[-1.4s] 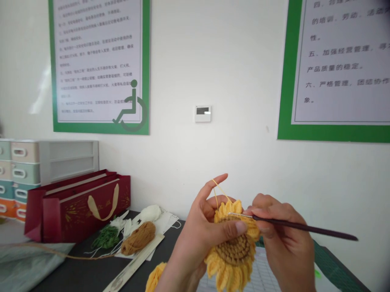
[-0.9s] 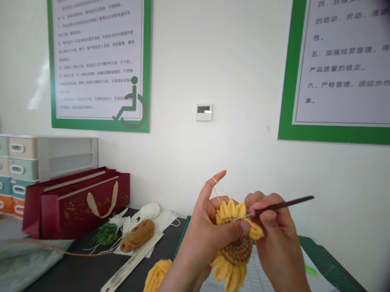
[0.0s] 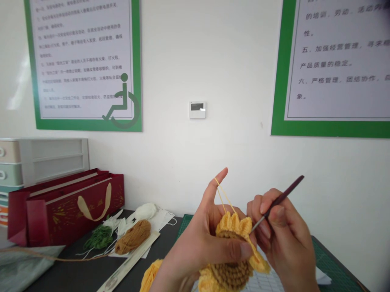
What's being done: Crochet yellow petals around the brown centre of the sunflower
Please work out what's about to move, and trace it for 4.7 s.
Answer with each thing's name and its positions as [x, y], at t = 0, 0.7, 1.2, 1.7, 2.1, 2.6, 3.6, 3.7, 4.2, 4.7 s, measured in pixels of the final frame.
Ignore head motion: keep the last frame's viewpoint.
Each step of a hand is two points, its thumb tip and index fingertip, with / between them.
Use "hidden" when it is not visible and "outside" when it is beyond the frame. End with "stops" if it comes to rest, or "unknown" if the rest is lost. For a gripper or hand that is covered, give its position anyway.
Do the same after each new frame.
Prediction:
crocheted yellow and brown sunflower: [232, 256] [226, 255] [227, 256] [228, 258] [227, 254] [231, 245] [230, 259] [230, 258] [226, 260] [223, 261]
dark-handled crochet hook: [275, 204] [283, 203] [275, 199] [271, 201] [267, 203] [276, 204] [278, 205] [278, 205] [272, 203] [275, 204]
left hand: [259, 258]/[221, 172] [257, 255]/[232, 176] [259, 259]/[235, 178] [256, 256]/[234, 178] [256, 249]/[227, 174] [254, 231]/[210, 168] [257, 258]/[208, 169] [256, 258]/[210, 167] [258, 265]/[213, 163] [250, 272]/[226, 168]
right hand: [276, 201]/[264, 216] [277, 205]/[264, 217] [268, 196]/[259, 214] [263, 198]/[261, 218] [256, 198]/[255, 219] [265, 204]/[255, 214] [274, 208]/[262, 219] [271, 206]/[260, 219] [267, 202]/[258, 218] [264, 198]/[257, 218]

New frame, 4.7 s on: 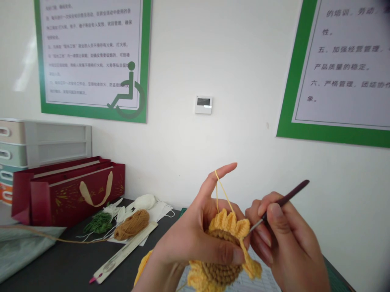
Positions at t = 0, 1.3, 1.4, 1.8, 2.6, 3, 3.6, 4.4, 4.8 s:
crocheted yellow and brown sunflower: [222, 255] outside outside hidden hidden hidden hidden hidden hidden
dark-handled crochet hook: [278, 205] [287, 271] outside outside hidden hidden hidden hidden hidden
left hand: [249, 269]/[230, 166] [271, 282]/[193, 194] outside/[190, 222] outside unknown
right hand: [268, 198]/[259, 217] [262, 257]/[253, 267] outside outside unknown

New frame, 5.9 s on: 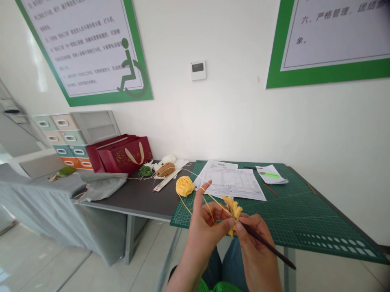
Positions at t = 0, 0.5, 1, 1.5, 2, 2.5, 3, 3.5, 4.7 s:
dark-handled crochet hook: [263, 242] [261, 240] [260, 240] [261, 240] [262, 240] [261, 238] [262, 234] [268, 237] [267, 234]
left hand: [237, 218]/[208, 183] [232, 214]/[216, 189] [230, 216]/[215, 192] [230, 216]/[216, 196] [231, 215]/[218, 198] [230, 215]/[217, 197] [227, 211]/[213, 189] [211, 196]/[203, 218] [238, 224]/[209, 182]
right hand: [237, 225]/[241, 223] [237, 225]/[240, 222] [235, 225]/[238, 223] [235, 225]/[239, 224] [237, 224]/[240, 223] [239, 223]/[241, 223] [243, 221]/[243, 220] [247, 221]/[249, 221] [246, 227]/[249, 225]

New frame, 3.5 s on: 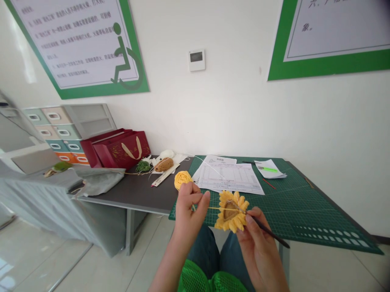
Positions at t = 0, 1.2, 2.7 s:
crocheted yellow and brown sunflower: [232, 211] [230, 214] [239, 219]
dark-handled crochet hook: [266, 230] [266, 229] [286, 234]
left hand: [210, 191]/[202, 213] [237, 219]/[208, 177] [244, 218]/[216, 182]
right hand: [246, 215]/[248, 215] [245, 222]/[247, 219] [272, 228]/[265, 226]

